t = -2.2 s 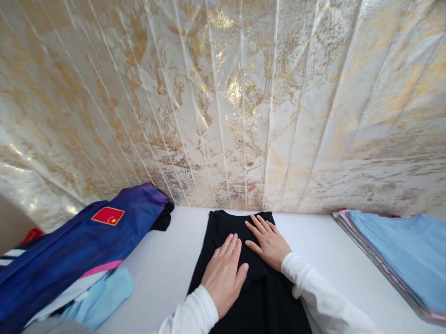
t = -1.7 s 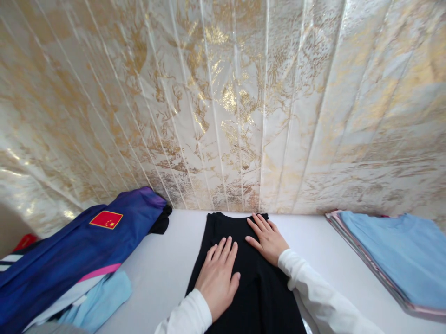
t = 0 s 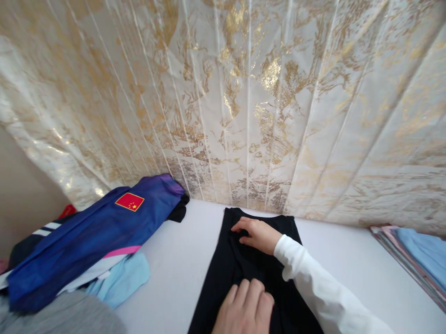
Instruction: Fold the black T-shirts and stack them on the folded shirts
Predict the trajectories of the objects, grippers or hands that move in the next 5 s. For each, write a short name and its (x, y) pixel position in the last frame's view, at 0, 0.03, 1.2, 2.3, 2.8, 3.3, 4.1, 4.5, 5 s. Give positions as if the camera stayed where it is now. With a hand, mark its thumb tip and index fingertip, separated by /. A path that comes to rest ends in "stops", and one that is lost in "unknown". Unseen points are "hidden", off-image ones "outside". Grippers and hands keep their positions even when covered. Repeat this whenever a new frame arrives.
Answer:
black T-shirt: (258, 271) (258, 270) (264, 276) (261, 276) (262, 277) (264, 278) (260, 255) (260, 252) (270, 279)
right hand: (244, 239)/(233, 233) (242, 241)/(233, 235) (260, 236)/(248, 224) (281, 220)/(281, 220) (289, 217)/(290, 218) (287, 217)/(283, 217) (256, 293)/(246, 289) (260, 296)/(246, 286) (275, 244)/(264, 231)

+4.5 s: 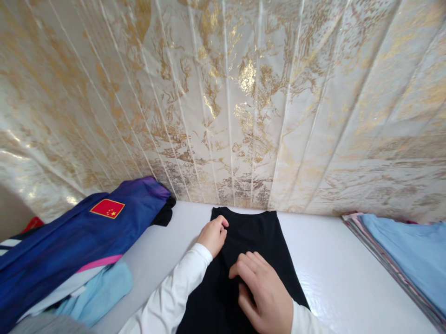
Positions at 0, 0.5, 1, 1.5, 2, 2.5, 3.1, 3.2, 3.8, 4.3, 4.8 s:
black T-shirt: (245, 249) (255, 273) (254, 273) (253, 273) (253, 273) (253, 270) (253, 277) (249, 274) (238, 273) (242, 268) (240, 282)
left hand: (223, 231)/(228, 229) (242, 251)/(249, 235) (253, 283)/(239, 245) (230, 276)/(235, 277) (230, 277)/(235, 277) (237, 278)/(237, 281) (240, 265)/(247, 241) (232, 263)/(246, 241) (227, 249)/(247, 241) (224, 252)/(243, 247) (219, 279)/(226, 277)
right hand: (245, 292)/(232, 284) (259, 240)/(249, 228) (254, 243)/(253, 222) unknown

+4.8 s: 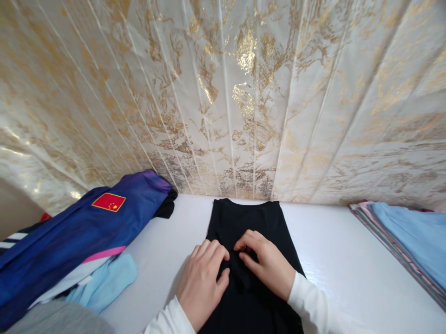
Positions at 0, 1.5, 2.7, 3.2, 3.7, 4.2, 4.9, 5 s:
black T-shirt: (242, 271) (248, 276) (237, 272) (242, 270) (251, 272) (249, 270) (256, 269) (257, 267)
left hand: (221, 269)/(228, 267) (224, 262)/(228, 269) (219, 254)/(232, 251) (218, 247)/(222, 255) (116, 206)/(124, 203) (221, 271)/(235, 260) (229, 272)/(239, 268) (229, 271)/(239, 266)
right hand: (245, 254)/(237, 254) (248, 256)/(239, 256) (242, 266)/(240, 256) (246, 251)/(244, 245) (263, 239)/(261, 237) (262, 249)/(252, 242) (277, 236)/(266, 230) (294, 236)/(283, 227)

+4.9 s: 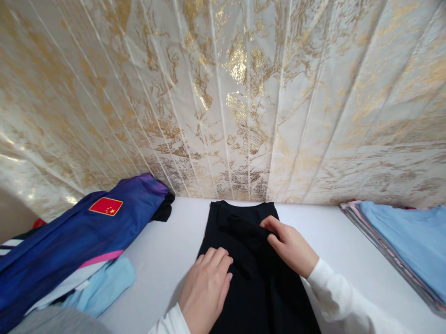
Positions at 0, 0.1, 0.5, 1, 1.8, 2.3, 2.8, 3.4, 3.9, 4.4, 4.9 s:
black T-shirt: (251, 268) (252, 267) (251, 262) (252, 262) (253, 264) (252, 266) (253, 267) (255, 264) (258, 263) (254, 263) (256, 258)
left hand: (225, 272)/(235, 267) (226, 271)/(235, 265) (224, 264)/(232, 265) (222, 266)/(230, 268) (223, 266)/(232, 266) (223, 264)/(231, 266) (222, 265)/(230, 268) (240, 269)/(250, 267) (241, 275)/(250, 277) (244, 252)/(249, 258) (259, 268)/(246, 223)
right hand: (271, 236)/(261, 230) (288, 235)/(278, 227) (253, 225)/(241, 221) (262, 217)/(252, 215) (270, 227)/(262, 225) (275, 228)/(264, 228) (270, 223)/(265, 225) (272, 223)/(266, 223) (274, 220)/(270, 223) (260, 224)/(263, 221) (267, 217)/(266, 219)

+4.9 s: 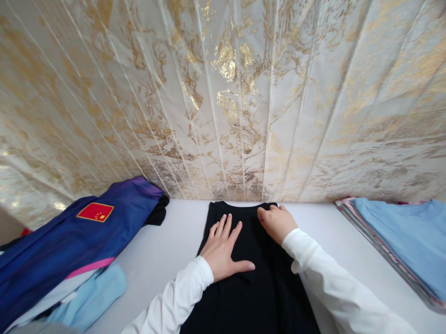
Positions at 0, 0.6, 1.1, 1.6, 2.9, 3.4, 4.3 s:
left hand: (255, 270)/(241, 224) (223, 259)/(231, 234) (228, 269)/(244, 240) (245, 275)/(255, 265) (235, 229)/(232, 212) (255, 260)/(263, 238) (230, 230)/(230, 215)
right hand: (263, 217)/(261, 219) (258, 224)/(259, 222) (264, 220)/(260, 221) (241, 237)/(225, 227) (237, 237)/(233, 215) (287, 222)/(269, 212) (270, 200)/(266, 192)

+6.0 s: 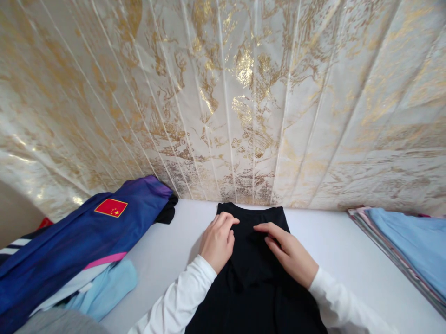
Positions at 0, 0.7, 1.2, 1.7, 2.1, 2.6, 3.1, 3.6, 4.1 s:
black T-shirt: (254, 269) (260, 265) (264, 265) (261, 269) (259, 244) (257, 254) (255, 264) stops
left hand: (230, 233)/(241, 225) (253, 263)/(250, 235) (269, 272)/(262, 239) (257, 277)/(252, 240) (268, 281)/(281, 285) (279, 302)/(286, 302) (280, 316)/(284, 319) (240, 292)/(247, 279) (239, 287)/(253, 272)
right hand: (266, 239)/(253, 233) (261, 244)/(263, 218) (258, 233)/(259, 213) unknown

